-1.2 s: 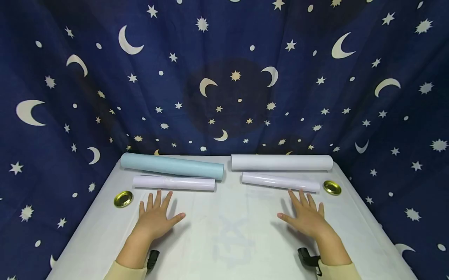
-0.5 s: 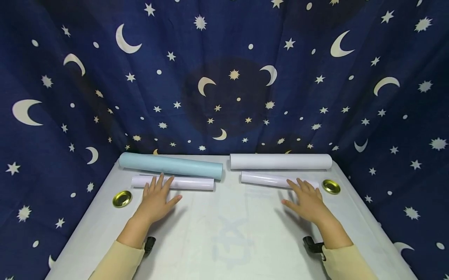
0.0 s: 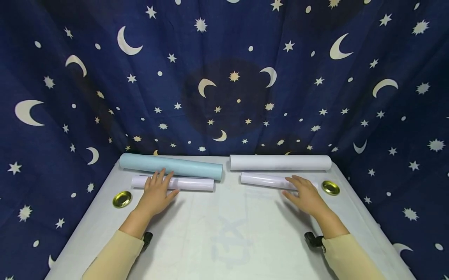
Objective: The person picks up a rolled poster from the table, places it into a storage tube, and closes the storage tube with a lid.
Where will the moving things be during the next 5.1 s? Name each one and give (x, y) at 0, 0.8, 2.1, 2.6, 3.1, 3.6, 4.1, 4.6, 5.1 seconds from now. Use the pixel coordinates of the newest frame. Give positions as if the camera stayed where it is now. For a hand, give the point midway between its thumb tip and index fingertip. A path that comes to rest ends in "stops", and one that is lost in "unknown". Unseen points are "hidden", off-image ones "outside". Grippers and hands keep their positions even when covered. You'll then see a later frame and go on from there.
left hand: (183, 181) (182, 168) (189, 165) (191, 166) (191, 166) (192, 168) (192, 169) (190, 166) (188, 168)

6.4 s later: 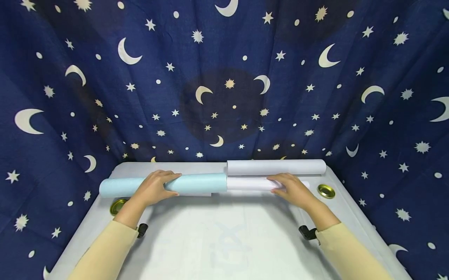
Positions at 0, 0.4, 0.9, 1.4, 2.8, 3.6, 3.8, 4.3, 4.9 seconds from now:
light blue storage tube: (163, 185) (169, 189) (172, 190) (173, 192) (175, 195) stops
rolled white poster: (267, 184) (263, 187) (257, 187) (254, 186) (247, 188) stops
left hand: (187, 185) (191, 190) (194, 191) (197, 192) (200, 195) stops
right hand: (277, 185) (273, 188) (268, 188) (264, 187) (257, 191) (263, 185) (268, 182) (280, 181) (283, 184)

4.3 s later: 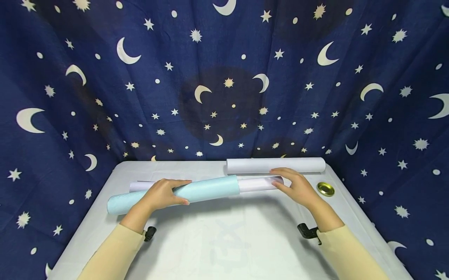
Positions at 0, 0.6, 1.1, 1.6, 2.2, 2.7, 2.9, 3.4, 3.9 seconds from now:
right hand: (278, 179) (282, 182) (280, 185) (277, 185) (271, 187) (267, 188) (265, 189) (262, 189) (260, 191)

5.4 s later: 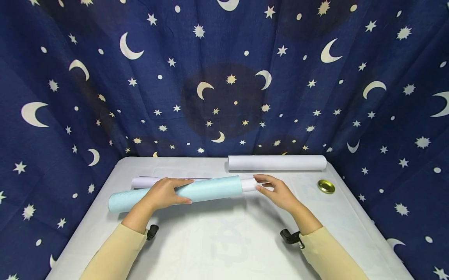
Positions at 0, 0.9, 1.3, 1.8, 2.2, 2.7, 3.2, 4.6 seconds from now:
right hand: (262, 182) (259, 184) (255, 185) (252, 188) (250, 188) (250, 189) (263, 183) (310, 172)

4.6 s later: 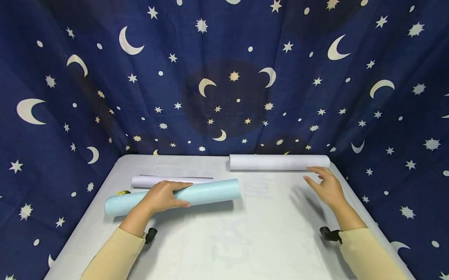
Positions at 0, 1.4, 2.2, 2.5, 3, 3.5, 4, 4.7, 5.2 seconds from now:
gold metal lid: hidden (328, 185) (331, 185) (330, 185) (329, 186) (327, 185) (324, 185) (315, 184) (307, 183)
right hand: (314, 173) (334, 180) (338, 185) (339, 187) (338, 189) (335, 188) (331, 186) (320, 185) (314, 183)

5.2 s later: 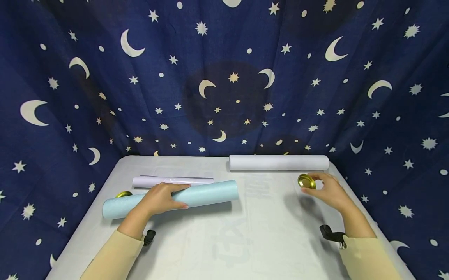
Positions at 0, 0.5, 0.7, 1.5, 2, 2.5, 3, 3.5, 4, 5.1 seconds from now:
gold metal lid: (307, 183) (295, 183) (292, 183) (274, 181) (264, 183) (257, 184) (250, 186) (247, 188) (244, 190) (243, 191)
right hand: (313, 183) (301, 184) (297, 184) (280, 182) (271, 184) (264, 186) (257, 188) (254, 189) (252, 190) (250, 192)

